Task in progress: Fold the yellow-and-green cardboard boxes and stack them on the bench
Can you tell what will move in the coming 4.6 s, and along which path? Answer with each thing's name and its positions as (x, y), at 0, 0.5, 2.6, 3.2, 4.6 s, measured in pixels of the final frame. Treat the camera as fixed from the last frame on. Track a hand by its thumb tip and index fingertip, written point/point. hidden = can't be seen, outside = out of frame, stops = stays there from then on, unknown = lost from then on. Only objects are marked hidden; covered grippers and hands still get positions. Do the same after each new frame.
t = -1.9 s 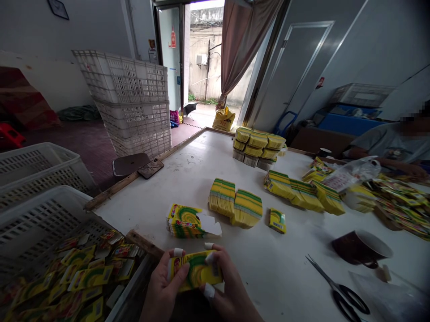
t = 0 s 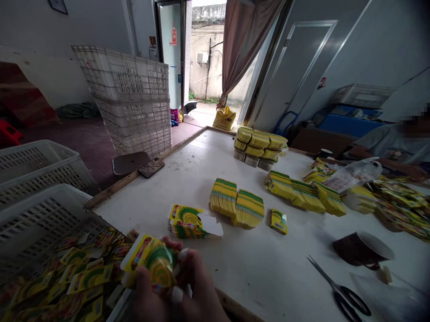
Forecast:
yellow-and-green cardboard box: (152, 262) (183, 259) (198, 281) (201, 287) hidden
yellow-and-green cardboard box: (189, 218) (189, 218) (189, 218) (189, 218) (178, 269)
left hand: (139, 263)/(161, 248) (172, 258)/(172, 252) (203, 283)/(195, 257) (198, 307)/(200, 270) (170, 274)/(177, 254)
right hand: (171, 291)/(179, 260) (200, 270)/(202, 275) (204, 287)/(197, 261) (208, 309)/(204, 291) (186, 301)/(190, 274)

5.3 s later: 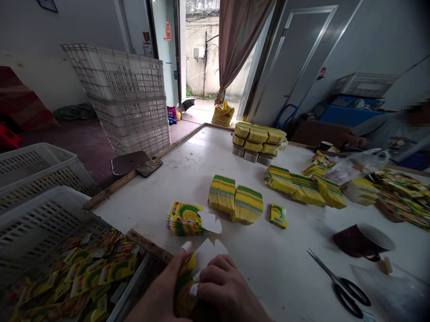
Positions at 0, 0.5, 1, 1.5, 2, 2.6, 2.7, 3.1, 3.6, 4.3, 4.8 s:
yellow-and-green cardboard box: (189, 279) (186, 270) (197, 284) (204, 282) (197, 275) (191, 279) (191, 277) (193, 274) (196, 265) hidden hidden
yellow-and-green cardboard box: (189, 214) (189, 214) (189, 214) (189, 214) (189, 214) (189, 214) (189, 214) (189, 214) (189, 214) (185, 216) (155, 267)
left hand: (193, 312)/(186, 246) (198, 275)/(176, 247) (204, 291)/(188, 258) (205, 284)/(202, 267) (194, 288)/(191, 257) (194, 293)/(193, 259) (194, 292)/(191, 259) (192, 289)/(182, 249) (184, 260)/(180, 251) (143, 256)/(153, 251) (140, 266)/(158, 247)

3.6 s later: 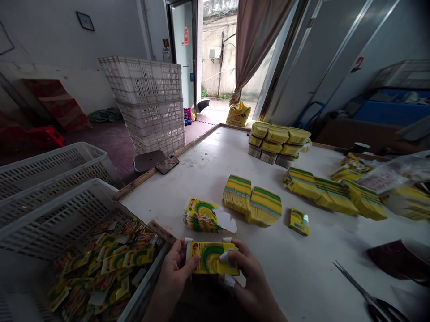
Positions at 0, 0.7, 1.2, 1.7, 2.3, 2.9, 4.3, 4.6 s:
yellow-and-green cardboard box: (205, 212) (201, 212) (175, 254) (198, 254) (211, 270) (218, 269) (225, 282) (215, 279)
left hand: (202, 251)/(197, 244) (163, 245)/(172, 241) (164, 251)/(178, 237) unknown
right hand: (224, 275)/(223, 262) (216, 221)/(212, 210) (193, 266)/(196, 245) (205, 272)/(205, 259) (217, 287)/(215, 281) (233, 261)/(237, 267) (223, 272)/(220, 254) (218, 289)/(212, 259)

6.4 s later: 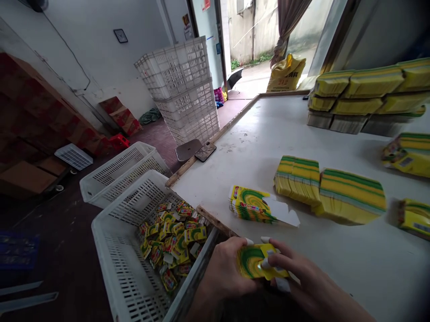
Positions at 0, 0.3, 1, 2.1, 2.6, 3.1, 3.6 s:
yellow-and-green cardboard box: (261, 262) (270, 260) hidden hidden hidden hidden hidden
yellow-and-green cardboard box: (253, 199) (253, 199) (250, 200) (241, 251) (266, 248) (256, 250) (256, 250)
left hand: (265, 289)/(254, 245) (278, 285)/(263, 247) (205, 230)/(223, 228) (217, 248)/(246, 239) (247, 236)/(257, 240) (238, 233)/(238, 227) (239, 230)/(247, 229)
right hand: (275, 273)/(265, 265) (277, 271)/(272, 247) (270, 212)/(264, 197) (253, 278)/(249, 253) (281, 269)/(272, 248) (271, 274)/(264, 254) (272, 275)/(269, 254)

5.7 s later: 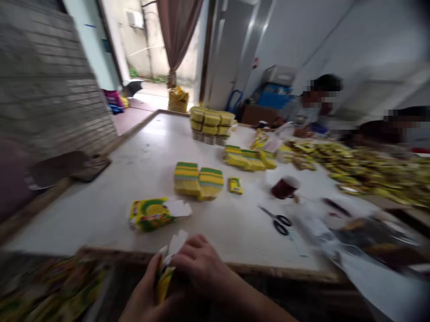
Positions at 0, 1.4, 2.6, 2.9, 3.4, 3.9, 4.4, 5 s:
yellow-and-green cardboard box: (166, 273) (162, 280) (50, 290) hidden hidden hidden hidden hidden
yellow-and-green cardboard box: (152, 210) (152, 210) (152, 210) (137, 217) (95, 302) (145, 259) (149, 254) (145, 266)
right hand: (161, 284)/(156, 278) (153, 273)/(154, 262) (152, 248)/(154, 218) (154, 223)/(148, 210) (128, 313)/(129, 269) (155, 274)/(154, 256) (165, 262)/(159, 262) (174, 259)/(164, 261)

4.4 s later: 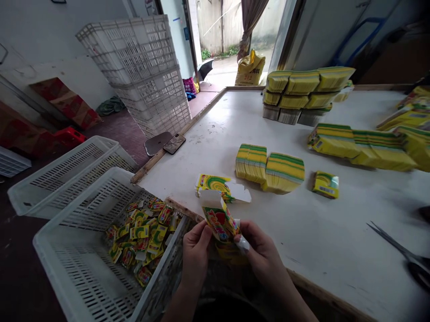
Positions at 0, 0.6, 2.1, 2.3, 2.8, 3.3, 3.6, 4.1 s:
yellow-and-green cardboard box: (220, 220) (218, 228) (238, 245) (238, 244) (230, 231) (228, 230) (163, 232) hidden
left hand: (211, 225)/(212, 218) (196, 222)/(198, 212) (237, 251)/(229, 229) (236, 248)/(230, 227) (229, 239)/(224, 216) (228, 241)/(220, 211) (160, 242)/(176, 211) (167, 218)/(185, 204)

